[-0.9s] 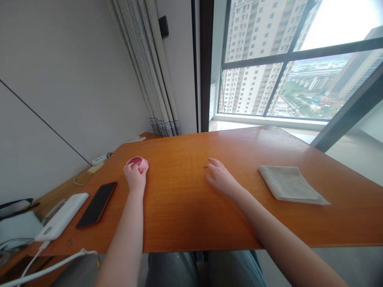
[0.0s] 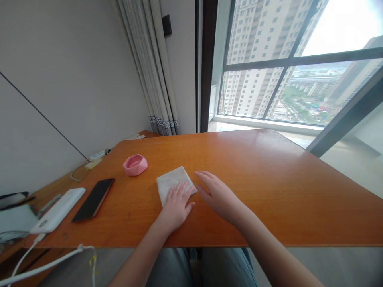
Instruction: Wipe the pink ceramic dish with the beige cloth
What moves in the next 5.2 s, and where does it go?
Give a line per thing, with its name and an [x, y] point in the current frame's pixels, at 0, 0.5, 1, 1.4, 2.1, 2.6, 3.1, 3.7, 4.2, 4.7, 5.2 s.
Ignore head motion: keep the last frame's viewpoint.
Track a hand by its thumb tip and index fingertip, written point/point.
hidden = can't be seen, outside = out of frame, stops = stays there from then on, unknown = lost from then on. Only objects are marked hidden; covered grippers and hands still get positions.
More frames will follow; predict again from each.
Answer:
pink ceramic dish: [135, 165] [135, 165] [135, 165] [135, 165] [136, 164] [183, 161] [199, 170] stops
beige cloth: [175, 184] [120, 199] [120, 198] [120, 198] [120, 198] [120, 198] [120, 198] [125, 195] [143, 192] [158, 163] [211, 146]
left hand: [192, 203]/[193, 192] [133, 196]/[131, 202] [195, 168]/[192, 162] [196, 168]/[193, 161] [147, 162]/[139, 161] [188, 170]/[183, 171] [205, 183]/[202, 181] [118, 193]/[120, 185] [134, 187]/[129, 181] [158, 162]/[157, 158] [189, 155]/[188, 157]
right hand: [198, 187]/[192, 175] [208, 174]/[206, 169] [198, 167]/[199, 163] [199, 167]/[199, 162] [198, 167]/[199, 163] [215, 151]/[210, 147] [202, 159]/[199, 157] [201, 160]/[199, 158] [201, 160]/[198, 159] [205, 149]/[202, 149] [215, 145]/[212, 143]

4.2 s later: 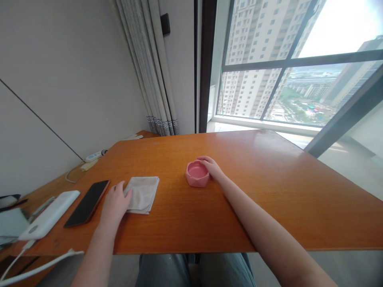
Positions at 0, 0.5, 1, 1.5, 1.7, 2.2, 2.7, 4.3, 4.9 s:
pink ceramic dish: [197, 174] [197, 174] [197, 174] [194, 170] [192, 163] [188, 163] [186, 158] [187, 159] [187, 161]
beige cloth: [140, 195] [156, 165] [211, 147] [200, 173] [198, 169] [195, 174] [193, 170] [195, 171] [194, 176]
left hand: [131, 189]/[126, 183] [155, 163]/[155, 159] [188, 156]/[187, 158] [192, 169]/[191, 167] [189, 163]/[185, 159] [187, 166]/[186, 156] [186, 165]/[180, 154] [190, 164]/[181, 156] [188, 166]/[181, 150]
right hand: [200, 161]/[198, 159] [204, 150]/[201, 149] [215, 146]/[212, 144] [199, 182]/[194, 177] [198, 176]/[193, 175] [194, 177]/[190, 177] [195, 174]/[189, 174] [194, 173]/[191, 173] [195, 173]/[191, 176]

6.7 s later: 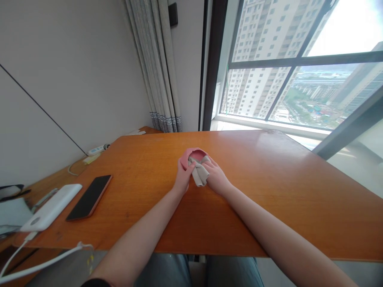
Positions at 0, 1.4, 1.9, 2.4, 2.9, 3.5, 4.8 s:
pink ceramic dish: [193, 158] [197, 159] [195, 155] [196, 158] [197, 161] [196, 165] [201, 167]
beige cloth: [200, 171] [204, 175] [201, 169] [196, 165] [209, 163] [204, 161] [209, 159]
left hand: [194, 161]/[188, 155] [200, 167]/[190, 148] [190, 157]/[188, 154] unknown
right hand: [201, 171]/[197, 174] [201, 171]/[196, 168] [201, 171]/[195, 167] [200, 176]/[193, 164] [210, 169]/[206, 163] [206, 169]/[205, 160] [209, 165]/[208, 157]

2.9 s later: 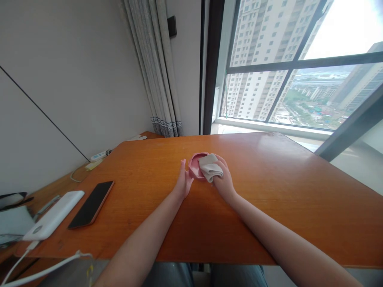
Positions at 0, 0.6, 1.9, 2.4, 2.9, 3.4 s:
beige cloth: [210, 167] [205, 166] [210, 164] [208, 163] [204, 163] [204, 164]
left hand: [185, 161]/[188, 156] [193, 162]/[197, 155] [194, 163]/[202, 159] [192, 163]/[201, 158] [191, 162]/[194, 154] [190, 162]/[194, 156]
right hand: [211, 174]/[207, 167] [207, 174]/[206, 164] [210, 170]/[209, 161] [209, 170]/[210, 161] [206, 170]/[205, 161] [204, 175]/[202, 161]

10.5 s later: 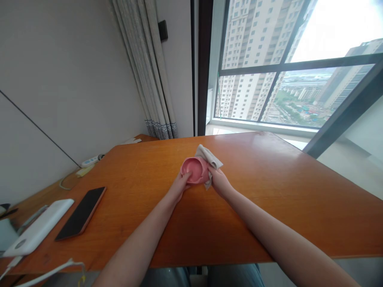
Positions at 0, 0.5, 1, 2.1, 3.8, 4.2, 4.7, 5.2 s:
pink ceramic dish: [194, 171] [196, 171] [193, 168] [187, 168] hidden [248, 159] stops
beige cloth: [209, 159] [209, 157] [208, 163] hidden [198, 196] [198, 193] [199, 190] [180, 180]
left hand: [192, 170]/[191, 167] [192, 170]/[190, 166] [186, 167]/[189, 167] [182, 166]/[186, 166] [190, 177]/[188, 175] [189, 178]/[186, 180] [189, 177]/[193, 176] [159, 166]/[162, 166]

